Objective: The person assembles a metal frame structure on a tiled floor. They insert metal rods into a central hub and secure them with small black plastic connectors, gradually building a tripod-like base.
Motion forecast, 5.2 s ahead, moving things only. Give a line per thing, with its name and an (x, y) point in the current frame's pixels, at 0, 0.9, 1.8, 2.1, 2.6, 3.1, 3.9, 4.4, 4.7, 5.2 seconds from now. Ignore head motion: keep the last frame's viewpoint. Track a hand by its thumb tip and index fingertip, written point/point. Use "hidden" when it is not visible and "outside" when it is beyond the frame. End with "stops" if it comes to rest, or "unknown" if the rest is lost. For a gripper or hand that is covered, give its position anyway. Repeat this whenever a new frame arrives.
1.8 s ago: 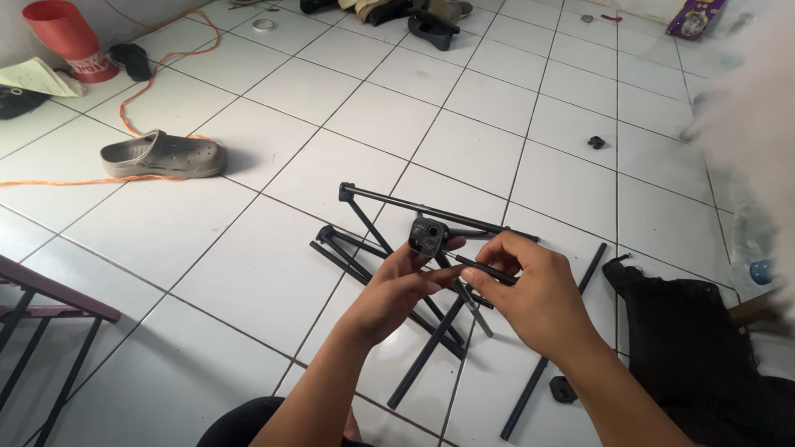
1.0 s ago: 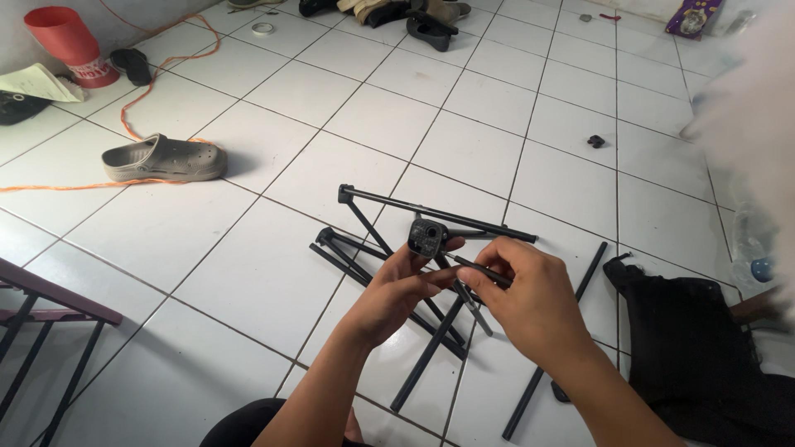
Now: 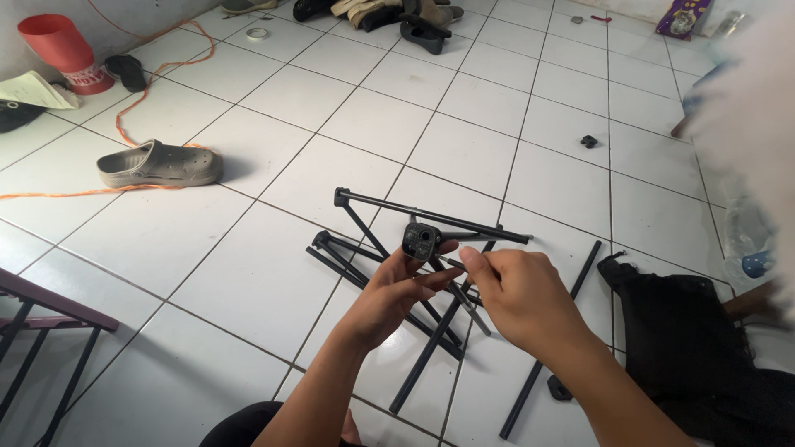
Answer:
right hand: (466, 254)/(479, 291) (466, 254)/(487, 289) (466, 257)/(479, 294) (462, 272)/(478, 286) (459, 258)/(489, 298) (458, 273)/(479, 278) (461, 268)/(478, 284) (470, 254)/(480, 299) (461, 269)/(480, 290) (468, 256)/(476, 289)

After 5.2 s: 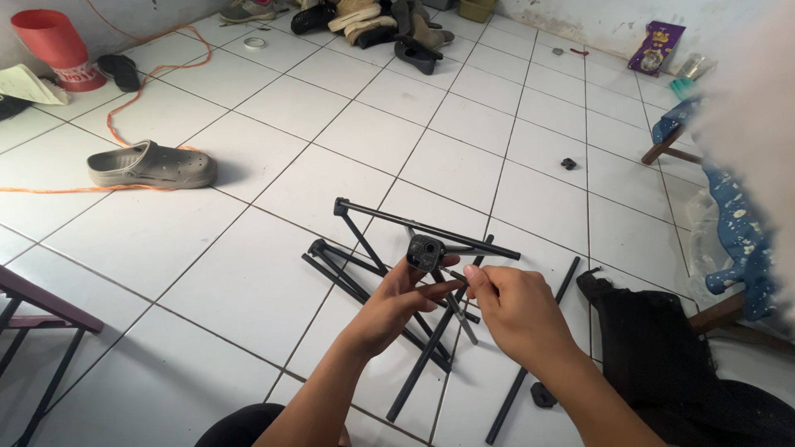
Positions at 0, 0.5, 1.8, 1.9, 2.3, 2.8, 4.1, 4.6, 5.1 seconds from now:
small black screwdriver: (471, 282) (473, 282) (460, 272) (458, 274) (469, 267) (459, 272) (465, 271) (472, 266) (470, 265)
left hand: (424, 307)/(445, 254) (426, 307)/(443, 255) (427, 301)/(445, 253) (427, 303)/(446, 254) (427, 304)/(446, 252) (427, 302)/(446, 254) (425, 303)/(445, 251) (422, 297)/(446, 253) (419, 287)/(446, 256)
right hand: (467, 267)/(474, 299) (458, 285)/(474, 281) (457, 278)/(455, 269) (458, 278)/(455, 265) (447, 266)/(459, 281) (456, 279)/(454, 268) (448, 272)/(452, 275) (448, 263)/(457, 273) (450, 270)/(468, 288)

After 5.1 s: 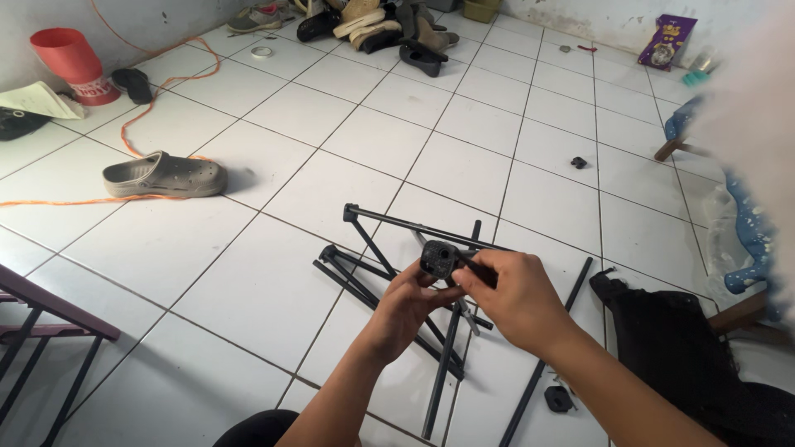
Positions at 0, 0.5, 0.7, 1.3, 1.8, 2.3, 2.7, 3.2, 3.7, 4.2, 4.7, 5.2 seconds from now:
black folding metal frame with plastic hubs: (426, 257) (427, 258) (428, 257) (428, 257) (428, 257) (429, 259) (426, 258) (425, 257) (441, 256) (465, 264) (460, 258) (417, 276)
small black screwdriver: (478, 269) (480, 276) (484, 263) (475, 280) (484, 281) (492, 281) (515, 255) (546, 257) (607, 292) (601, 364) (590, 373) (583, 360)
crossed pair of black rods: (457, 310) (457, 311) (458, 310) (457, 310) (458, 310) (459, 312) (457, 310) (460, 310) (481, 306) (503, 311) (496, 307) (462, 310)
small silver screw: hidden hidden hidden (453, 277) (457, 279) (462, 279) (489, 270) (498, 281) (569, 305) hidden hidden hidden
left hand: (427, 293)/(454, 261) (423, 283)/(455, 259) (423, 285)/(456, 260) (423, 284)/(456, 263) (423, 280)/(456, 261) (424, 279)/(457, 263) (420, 280)/(457, 261) (415, 278)/(451, 260) (410, 278)/(444, 263) (421, 280)/(447, 260) (407, 257)/(436, 262) (387, 253)/(419, 271)
right hand: (458, 276)/(477, 293) (456, 285)/(470, 282) (459, 263)/(466, 297) (459, 286)/(469, 279) (463, 290)/(475, 299) (464, 287)/(475, 285) (495, 273)/(497, 268) (514, 288)/(523, 277) (578, 313)/(577, 295) (586, 362)/(591, 370) (578, 377)/(586, 385) (576, 359)/(577, 371)

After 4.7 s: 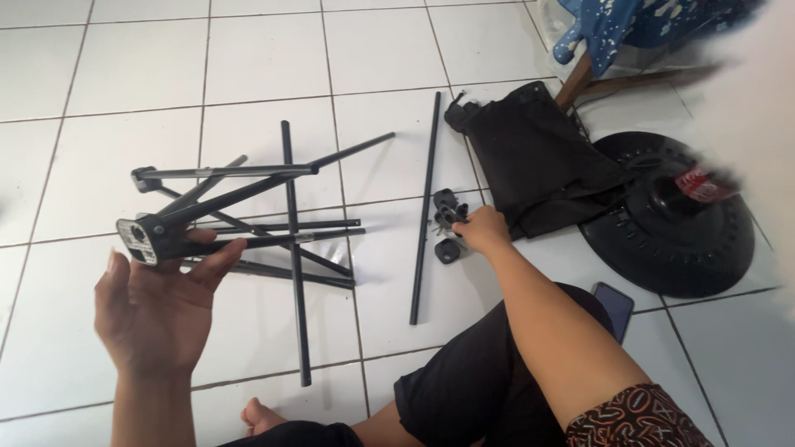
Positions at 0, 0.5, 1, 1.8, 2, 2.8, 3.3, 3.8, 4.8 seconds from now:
black folding metal frame with plastic hubs: (209, 207) (179, 254) (107, 248) (85, 284) (78, 280) (67, 273) (42, 275) (45, 267) (47, 270)
small black screwdriver: (463, 216) (448, 211) (356, 232) (178, 285) (165, 276) (155, 273) (166, 270) (162, 280) (171, 283)
crossed pair of black rods: (294, 236) (222, 278) (116, 307) (53, 421) (31, 427) outside outside outside outside
left hand: (112, 255)/(175, 231) (107, 254)/(183, 244) (71, 267)/(148, 250) (19, 264)/(121, 275) (11, 265)/(120, 268) (6, 273)/(135, 249) (10, 279)/(130, 279) (53, 277)/(146, 289) (60, 288)/(150, 289)
right hand: (454, 226)/(465, 228) (441, 215)/(448, 223) (354, 251)/(345, 234) (153, 303)/(161, 263) (138, 293)/(144, 259) (129, 292)/(138, 267) (156, 287)/(162, 260) (172, 274)/(170, 299) (175, 285)/(181, 289)

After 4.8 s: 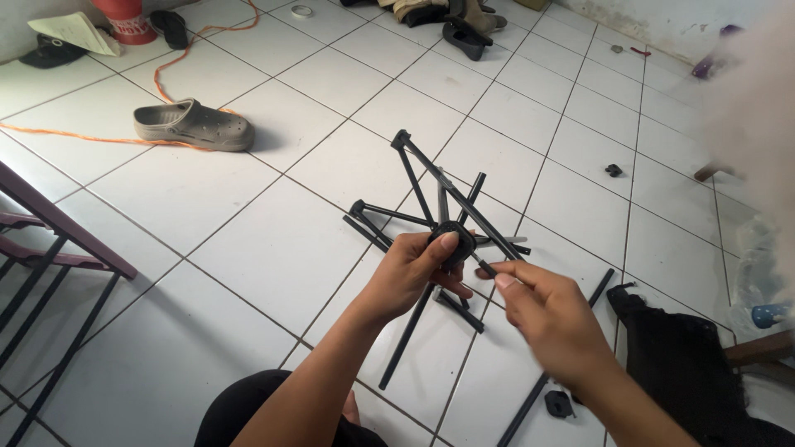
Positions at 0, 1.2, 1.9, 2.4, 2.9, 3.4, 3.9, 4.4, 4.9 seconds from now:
black folding metal frame with plastic hubs: (441, 220) (443, 215) (433, 228) (435, 227) (439, 225) (461, 214) (469, 210) (471, 206) (475, 204)
small black screwdriver: (491, 272) (496, 284) (477, 296) (468, 293) (461, 296) (463, 297) (466, 298) (475, 299) (464, 297)
crossed pair of black rods: (432, 286) (439, 278) (483, 356) stops
left hand: (449, 235)/(465, 265) (451, 237)/(470, 248) (431, 247)/(451, 264) (423, 246)/(431, 255) (423, 247)/(429, 260) (432, 254)/(448, 237) (433, 257)/(449, 237) (432, 256)/(446, 233) (437, 261)/(456, 236)
right hand: (505, 276)/(481, 278) (505, 272)/(479, 295) (478, 282)/(451, 295) (465, 278)/(441, 296) (459, 280)/(433, 295) (465, 288)/(442, 308) (460, 299)/(448, 308) (470, 284)/(466, 318) (463, 297)/(451, 321)

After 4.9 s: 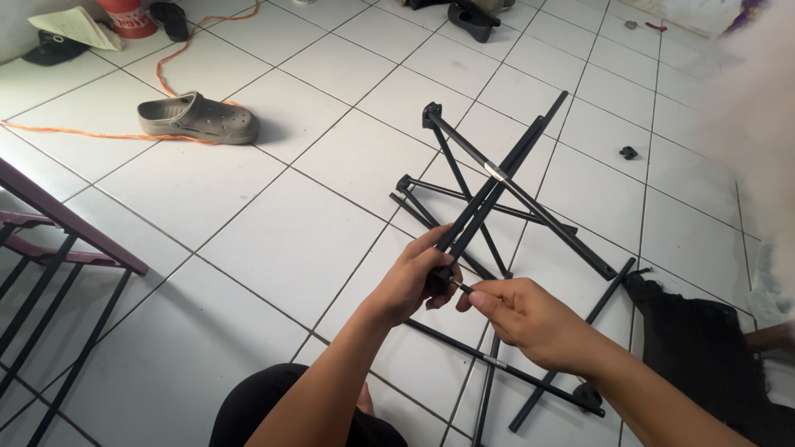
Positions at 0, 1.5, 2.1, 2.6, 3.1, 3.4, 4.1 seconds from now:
black folding metal frame with plastic hubs: (482, 196) (447, 176) (405, 147) (406, 151) (427, 162) (447, 174) (460, 178)
small black screwdriver: (472, 293) (485, 356) (478, 333) (548, 358) (514, 359) (504, 333) (489, 284)
crossed pair of black rods: (492, 361) (484, 353) (477, 330) (466, 336) stops
single black rod: (573, 344) (573, 344) (573, 344) (574, 340) (542, 332) (519, 321) (493, 312)
left hand: (443, 256)/(462, 230) (409, 221)/(427, 202) (380, 200)/(397, 178) (381, 202)/(398, 179) (406, 219)/(419, 189) (427, 233)/(445, 201) (438, 240)/(451, 202)
right hand: (471, 293)/(458, 318) (473, 359)/(485, 368) (469, 335)/(481, 328) (536, 359)/(565, 357) (507, 366)/(526, 351) (498, 341)/(499, 330) (493, 291)/(481, 291)

